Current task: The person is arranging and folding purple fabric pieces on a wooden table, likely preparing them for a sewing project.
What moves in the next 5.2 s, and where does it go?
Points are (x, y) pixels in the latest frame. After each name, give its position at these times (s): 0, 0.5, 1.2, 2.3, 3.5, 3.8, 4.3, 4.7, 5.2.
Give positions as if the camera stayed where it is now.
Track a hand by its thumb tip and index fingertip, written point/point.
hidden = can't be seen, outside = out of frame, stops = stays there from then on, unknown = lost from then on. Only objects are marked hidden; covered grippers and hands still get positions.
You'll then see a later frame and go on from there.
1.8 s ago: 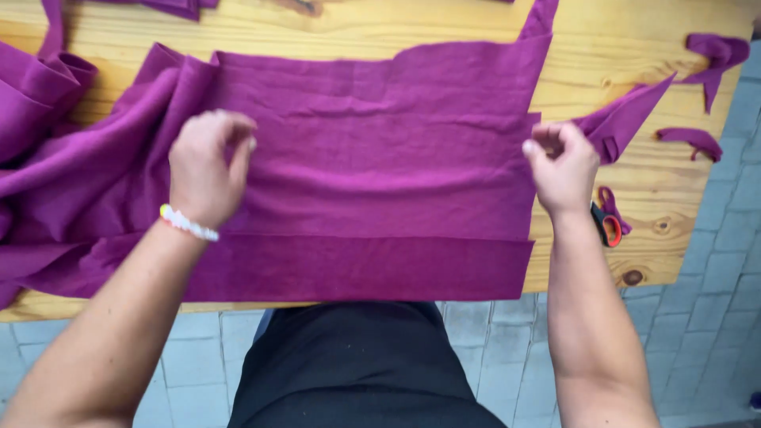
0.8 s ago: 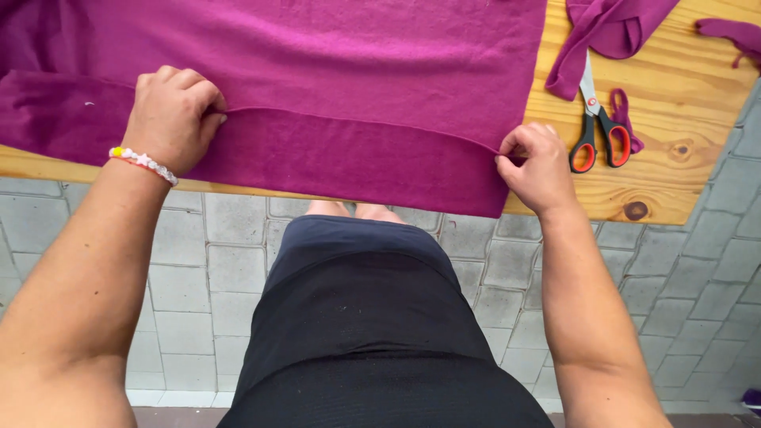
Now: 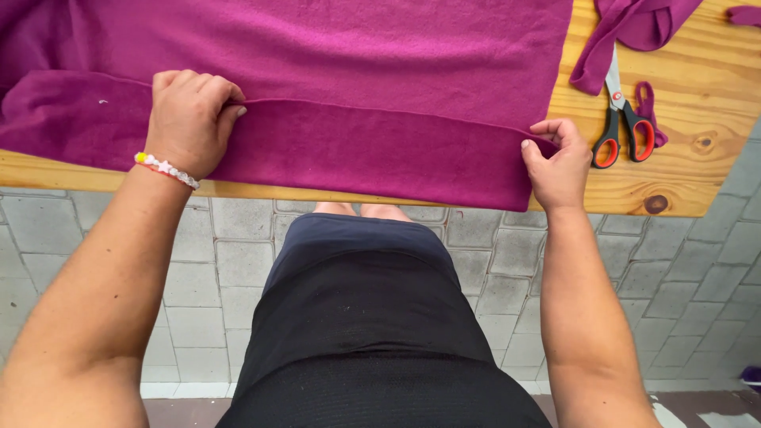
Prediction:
large purple fabric sheet: (351, 77) (344, 83) (347, 79) (299, 55) (282, 61) (280, 58) (275, 57) (316, 48) (324, 55)
left hand: (241, 109)/(235, 102) (399, 170)/(440, 162) (382, 216)/(452, 182) (144, 83)/(129, 75) (151, 162)/(144, 153) (138, 148)/(139, 162) (121, 151)/(105, 161) (247, 159)/(210, 82) (139, 76)/(95, 23)
right hand: (529, 144)/(534, 133) (536, 160)/(547, 152) (519, 201)/(530, 186) (285, 186)/(260, 162) (189, 85)/(184, 77) (185, 83)/(183, 74) (151, 121)/(156, 68) (372, 203)/(382, 125) (521, 140)/(546, 124)

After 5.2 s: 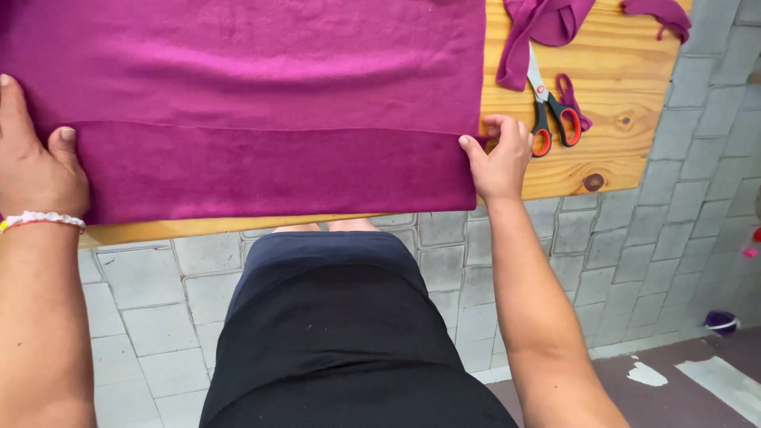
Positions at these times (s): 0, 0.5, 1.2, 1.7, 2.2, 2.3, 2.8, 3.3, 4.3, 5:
large purple fabric sheet: (262, 83) (260, 76) (271, 65) (288, 68) (282, 71) (256, 82) stops
right hand: (466, 140)/(486, 124) (450, 133)/(477, 107) (427, 97)/(454, 41) (403, 22)/outside (398, 38)/outside (370, 127)/(402, 33) (382, 214)/(389, 134) (437, 193)/(428, 186) (382, 185)/(385, 130) outside

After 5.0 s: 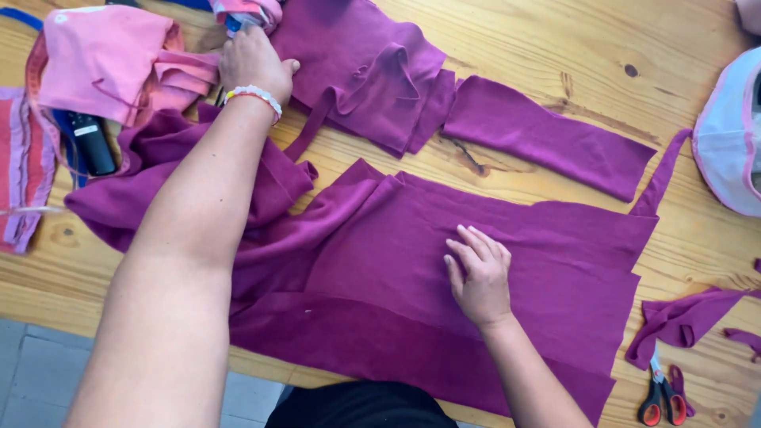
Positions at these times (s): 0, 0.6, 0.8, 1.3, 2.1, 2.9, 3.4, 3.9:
purple fabric piece with curved cutout: (433, 107) (431, 101) (431, 102) (424, 95) (349, 86) (352, 67) (349, 62) (364, 49)
purple fabric panel: (351, 65) (351, 65) (338, 77) (332, 75) (202, 57) (200, 34) stops
left hand: (296, 63)/(260, 44) (355, 101)/(347, 78) (403, 142)/(392, 91) (397, 123)/(387, 89) outside/(96, 6) (394, 161)/(406, 110) (383, 118)/(388, 114) (304, 87)/(321, 74)
right hand: (449, 256)/(448, 243) (416, 123)/(449, 115) (416, 127)/(433, 121) (402, 124)/(409, 102) (424, 100)/(441, 93) (435, 95)/(443, 91) (455, 96)/(470, 86) (441, 74)/(418, 53)

